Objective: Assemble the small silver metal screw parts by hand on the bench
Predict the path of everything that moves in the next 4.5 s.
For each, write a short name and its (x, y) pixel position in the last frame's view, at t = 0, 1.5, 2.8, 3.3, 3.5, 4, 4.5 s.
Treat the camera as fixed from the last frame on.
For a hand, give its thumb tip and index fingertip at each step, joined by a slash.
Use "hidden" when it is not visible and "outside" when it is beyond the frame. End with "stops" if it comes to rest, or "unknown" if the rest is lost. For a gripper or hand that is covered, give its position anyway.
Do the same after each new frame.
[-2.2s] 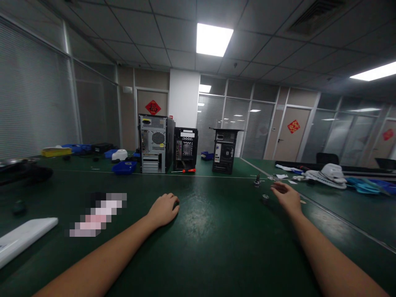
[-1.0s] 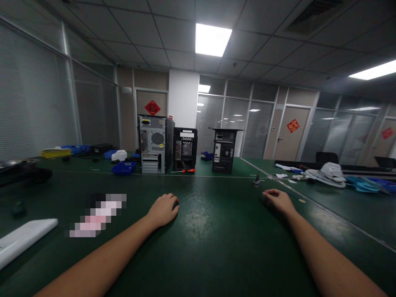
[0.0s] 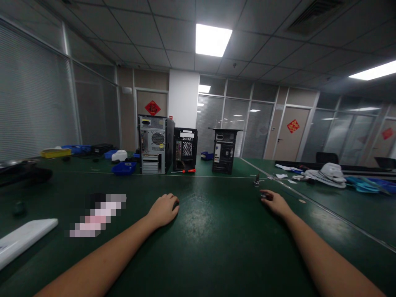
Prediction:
small silver metal screw part: (263, 196) (205, 216) (262, 196) (261, 197) stops
left hand: (180, 206)/(180, 203) (204, 220)/(203, 223) (180, 205)/(180, 203) stops
right hand: (262, 200)/(260, 191) (206, 225)/(197, 212) (262, 188)/(263, 186) (262, 188)/(263, 184) (261, 191)/(259, 188) stops

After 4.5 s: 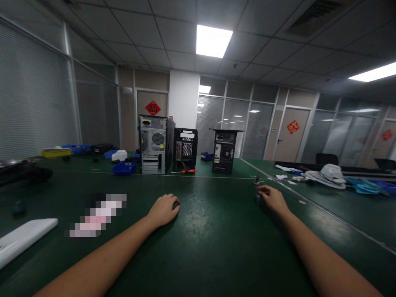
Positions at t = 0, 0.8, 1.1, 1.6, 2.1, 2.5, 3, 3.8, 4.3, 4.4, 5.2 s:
small silver metal screw part: (259, 197) (257, 196) (258, 198) (259, 198) (246, 194) (210, 211) (206, 215) (203, 215) (234, 195) (248, 192) (263, 196)
left hand: (180, 206)/(180, 204) (180, 207)/(180, 205) (180, 206)/(181, 205) (180, 207)/(181, 205) (182, 208)/(183, 205) (200, 218)/(200, 214) (200, 216)/(200, 217) (206, 219)/(202, 227) (192, 211)/(193, 212) (186, 207)/(187, 207) (182, 206)/(183, 206)
right hand: (261, 193)/(258, 190) (259, 195)/(255, 192) (260, 193)/(259, 189) (259, 194)/(258, 191) (244, 200)/(243, 186) (213, 219)/(204, 202) (209, 224)/(199, 206) (203, 225)/(195, 213) (231, 196)/(227, 190) (246, 192)/(243, 188) (262, 197)/(262, 191)

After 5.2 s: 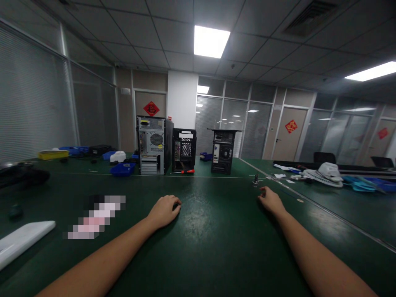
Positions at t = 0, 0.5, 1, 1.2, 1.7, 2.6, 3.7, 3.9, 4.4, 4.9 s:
small silver metal screw part: (262, 196) (261, 198) (261, 198) (261, 197) (261, 197) (237, 198) (205, 208) (203, 218) (222, 198) (262, 195)
left hand: (181, 206)/(182, 206) (180, 207)/(182, 206) (180, 207)/(181, 207) (180, 207)/(181, 207) (180, 207)/(182, 207) (186, 210)/(187, 209) (200, 219)/(202, 222) (202, 222)/(202, 229) (199, 217)/(200, 219) (183, 207)/(183, 205)
right hand: (260, 196)/(260, 190) (266, 186)/(269, 181) (264, 190)/(264, 185) (262, 192)/(260, 187) (261, 194)/(258, 190) (237, 203)/(232, 192) (208, 218)/(198, 200) (202, 227)/(192, 206) (220, 202)/(214, 190) (259, 195)/(260, 189)

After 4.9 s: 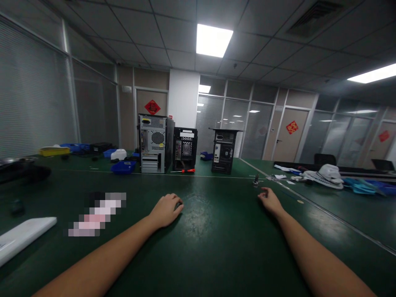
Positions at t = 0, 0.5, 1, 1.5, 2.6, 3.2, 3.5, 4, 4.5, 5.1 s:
small silver metal screw part: (263, 196) (266, 199) (266, 199) (265, 199) (257, 196) (205, 219) (205, 217) (207, 209) (205, 212) (258, 192)
left hand: (184, 205)/(184, 204) (184, 207)/(184, 205) (184, 207)/(184, 205) (184, 207)/(184, 205) (184, 207)/(184, 205) (201, 218)/(201, 218) (201, 218)/(199, 221) (202, 220)/(203, 221) (203, 216)/(204, 222) (185, 208)/(187, 206)
right hand: (260, 195)/(261, 189) (269, 185)/(268, 183) (267, 194)/(265, 192) (267, 195)/(265, 193) (257, 198)/(254, 190) (205, 226)/(194, 207) (209, 224)/(196, 207) (210, 222)/(199, 201) (205, 218)/(196, 204) (255, 193)/(252, 187)

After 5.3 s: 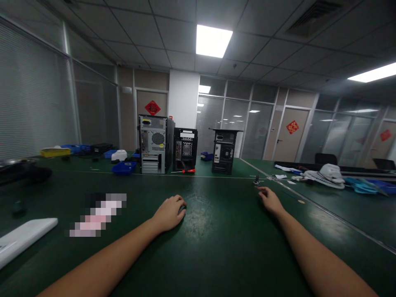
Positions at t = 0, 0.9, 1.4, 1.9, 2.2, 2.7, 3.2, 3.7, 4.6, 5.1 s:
small silver metal screw part: (260, 194) (253, 199) (253, 199) (263, 198) (266, 198) (271, 198) (271, 198) (271, 199) (270, 197) (230, 200)
right hand: (260, 193)/(258, 189) (257, 193)/(256, 188) (255, 194)/(253, 190) (265, 192)/(266, 190) (272, 194)/(273, 192) (278, 197)/(278, 194) unknown

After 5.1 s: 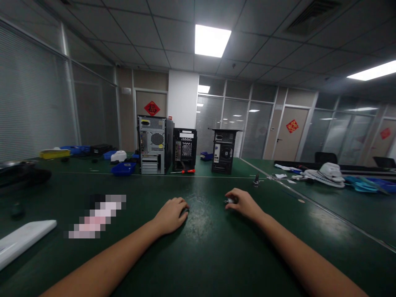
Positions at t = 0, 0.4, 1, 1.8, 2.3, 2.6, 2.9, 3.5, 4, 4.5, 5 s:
small silver metal screw part: (230, 200) (204, 217) (204, 216) (207, 209) (204, 216) (210, 207) (252, 190) (270, 198) stops
left hand: (189, 213)/(191, 210) (202, 220)/(203, 220) (202, 217)/(202, 222) (198, 218)/(200, 217) (203, 220)/(202, 226) (201, 217)/(201, 221) (184, 208)/(185, 209) (181, 209)/(183, 207) stops
right hand: (227, 207)/(226, 198) (201, 229)/(199, 215) (201, 226)/(197, 214) (208, 211)/(201, 206) (204, 224)/(197, 214) (209, 212)/(203, 204) (250, 189)/(247, 186) (268, 188)/(266, 186) (271, 192)/(271, 190) stops

